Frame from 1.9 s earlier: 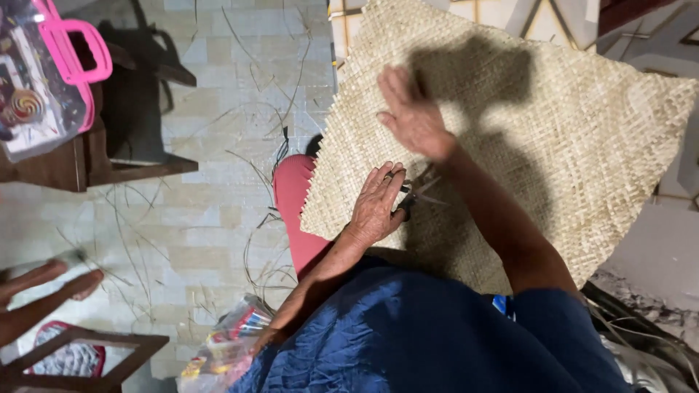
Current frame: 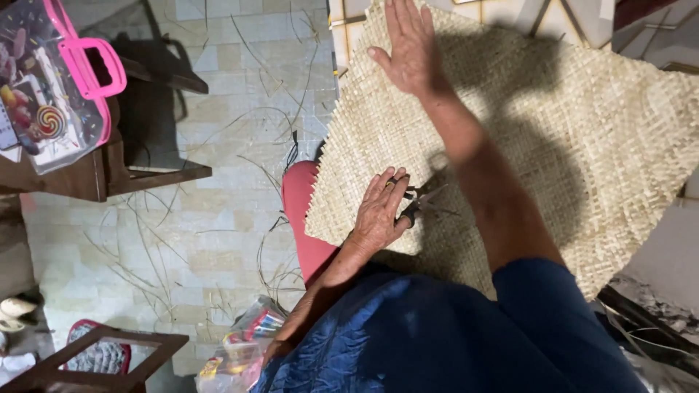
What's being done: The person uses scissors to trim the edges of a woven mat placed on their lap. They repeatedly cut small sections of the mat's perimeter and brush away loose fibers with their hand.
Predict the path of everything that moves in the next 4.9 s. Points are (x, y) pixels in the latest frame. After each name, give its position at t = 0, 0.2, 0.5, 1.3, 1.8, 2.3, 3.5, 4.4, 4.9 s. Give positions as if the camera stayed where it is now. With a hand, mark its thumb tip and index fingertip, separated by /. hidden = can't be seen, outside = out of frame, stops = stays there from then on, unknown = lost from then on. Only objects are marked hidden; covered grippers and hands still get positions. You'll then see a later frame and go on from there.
woven straw mat: (497, 155) (497, 155) (497, 155) (497, 155) (497, 155) (497, 155) (487, 144) (478, 158) (489, 156)
black-handled scissors: (418, 202) (417, 199) (418, 198) (416, 193) (417, 191) (417, 193) (285, 202) (294, 219) (278, 217)
left hand: (404, 219)/(407, 178) (407, 216)/(407, 177) (405, 213)/(407, 176) (405, 210)/(406, 175) (409, 208)/(405, 174) (409, 212)/(405, 177) (303, 204)/(296, 194) (309, 233)/(292, 215) (295, 232)/(275, 217)
right hand: (367, 50)/(388, 2) (377, 120)/(386, 76) (395, 70)/(395, 42) (417, 102)/(424, 53) (402, 105)/(414, 67) (415, 93)/(437, 52) (402, 155)/(432, 114) (350, 197)/(349, 166) (359, 135)/(360, 103)

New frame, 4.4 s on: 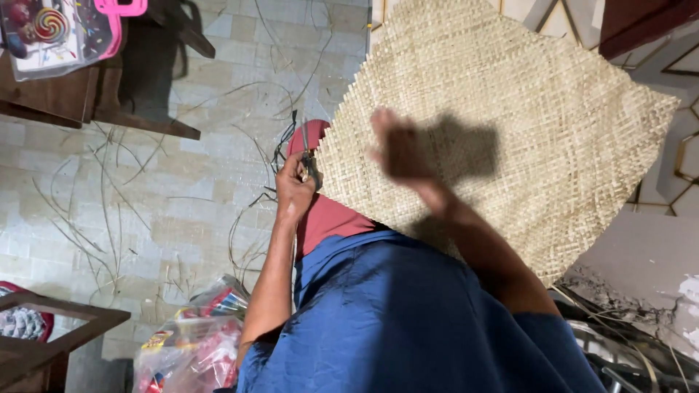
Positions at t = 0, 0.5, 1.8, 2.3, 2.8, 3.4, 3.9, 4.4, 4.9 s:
black-handled scissors: (308, 158) (297, 147) (400, 145) (402, 142) (404, 138) (405, 139) (406, 142) stops
left hand: (319, 176)/(307, 154) (311, 166)/(295, 146) (397, 156)/(397, 124) (404, 153)/(398, 122) (405, 147)/(400, 120) (407, 148)/(401, 119) (410, 153)/(403, 122) stops
right hand: (366, 147)/(371, 116) (383, 92)/(391, 59) (415, 34)/(418, 3) (405, 22)/outside (392, 55)/(404, 26) outside (420, 61)/(433, 26) (395, 91)/(403, 59) (389, 107)/(389, 85)

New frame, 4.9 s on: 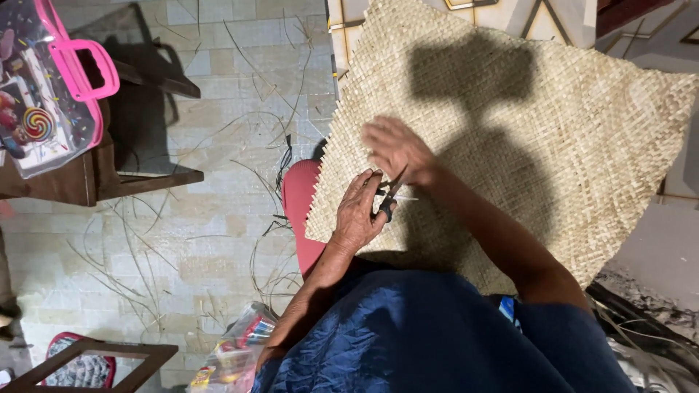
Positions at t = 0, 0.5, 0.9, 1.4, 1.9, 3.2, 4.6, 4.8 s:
woven straw mat: (489, 153) (489, 153) (489, 153) (489, 153) (489, 153) (489, 153) (461, 154) (465, 154)
black-handled scissors: (389, 196) (389, 195) (389, 194) (390, 192) (389, 193) (394, 190) (277, 239) (269, 229)
left hand: (396, 205)/(381, 175) (393, 204)/(381, 176) (391, 202)/(380, 175) (391, 199)/(381, 173) (388, 200)/(380, 173) (390, 203)/(382, 176) (291, 233)/(282, 225) (287, 222)/(274, 216)
right hand: (368, 151)/(363, 128) (364, 102)/(367, 73) (410, 22)/(399, 4) (392, 154)/(400, 122) (412, 69)/(427, 33) (493, 86)/(532, 60) (593, 242)/(597, 248) (591, 253)/(602, 251)

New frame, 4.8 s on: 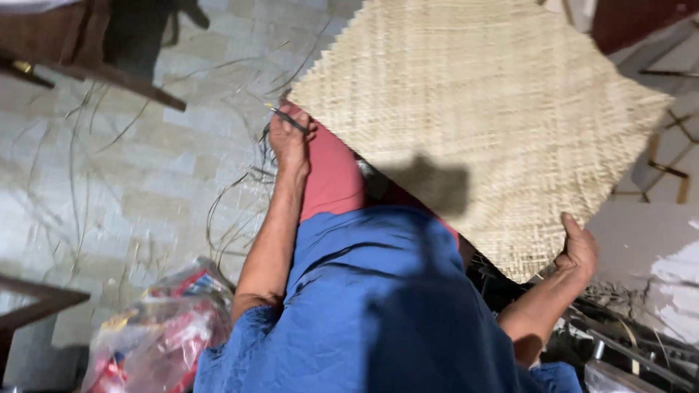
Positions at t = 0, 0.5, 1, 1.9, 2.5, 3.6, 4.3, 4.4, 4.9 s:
woven straw mat: (478, 104) (537, 94) (525, 82) (556, 83) (494, 82) (499, 72) stops
black-handled scissors: (284, 117) (286, 74) (320, 66) (324, 94) (411, 145) (419, 155) (355, 101) (332, 90) (345, 84)
left hand: (306, 113)/(292, 108) (305, 92)/(290, 70) (343, 69)/(325, 57) (347, 101)/(332, 90) (425, 152)/(414, 117) (403, 169)/(419, 130) (351, 99)/(360, 95) (350, 101)/(341, 92) (367, 99)/(356, 90)
right hand: (567, 214)/(572, 221) (586, 226)/(594, 245) (538, 192)/(544, 194) (569, 121)/(558, 113) (443, 132)/(438, 126) (419, 11)/outside (385, 54)/(393, 19) (383, 55)/(392, 20) (374, 51)/(389, 15)

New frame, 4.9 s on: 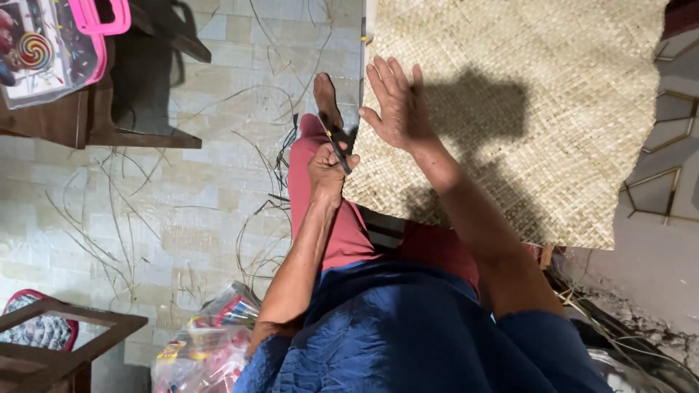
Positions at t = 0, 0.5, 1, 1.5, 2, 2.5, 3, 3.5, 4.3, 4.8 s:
woven straw mat: (505, 115) (498, 121) (493, 129) (493, 128) (488, 123) (499, 138) stops
black-handled scissors: (333, 144) (331, 145) (335, 177) (335, 178) (327, 175) (317, 178) (320, 176) (312, 171) (344, 167) (334, 171)
left hand: (359, 156)/(346, 148) (352, 160)/(343, 155) (357, 196)/(345, 181) (357, 196)/(345, 181) (350, 190)/(339, 179) (334, 198)/(324, 187) (332, 199)/(318, 182) (331, 191)/(321, 177) (357, 191)/(345, 176) (316, 193)/(318, 168)
right hand: (359, 109)/(370, 68) (364, 90)/(370, 53) (361, 166)/(381, 113) (367, 127)/(382, 78) (384, 84)/(384, 62) (370, 158)/(363, 151) (367, 151)/(370, 157) (386, 153)/(380, 147) (385, 153)/(386, 161) (373, 179)/(396, 136)

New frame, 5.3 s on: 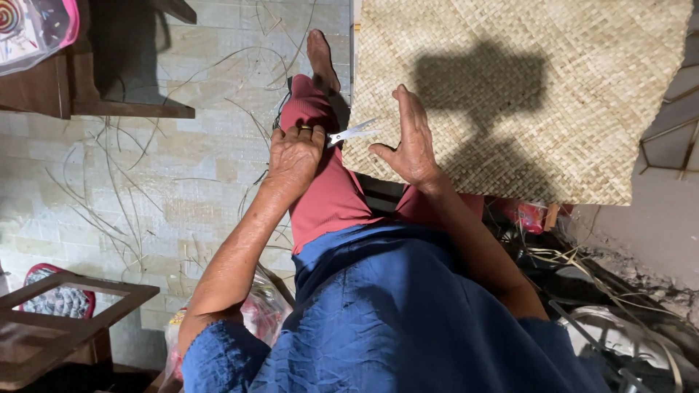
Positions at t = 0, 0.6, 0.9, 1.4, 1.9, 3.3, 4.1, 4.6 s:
woven straw mat: (511, 87) (511, 87) (511, 87) (511, 87) (507, 89) (499, 91) (502, 97) (508, 106)
black-handled scissors: (336, 138) (341, 137) (341, 136) (334, 131) (339, 130) (334, 128) (327, 128) (325, 128)
left hand: (310, 150)/(319, 129) (312, 144)/(321, 131) (312, 143)/(321, 129) (317, 149)/(320, 135) (356, 153)/(345, 136) (356, 152)/(344, 133) (349, 151)/(340, 135) (348, 150)/(338, 132)
right hand: (368, 148)/(400, 88) (368, 148)/(396, 90) (368, 148)/(396, 90) (375, 139)/(400, 89) (374, 116)/(378, 121) (398, 148)/(386, 149) (398, 142)/(392, 129) (407, 204)/(401, 194)

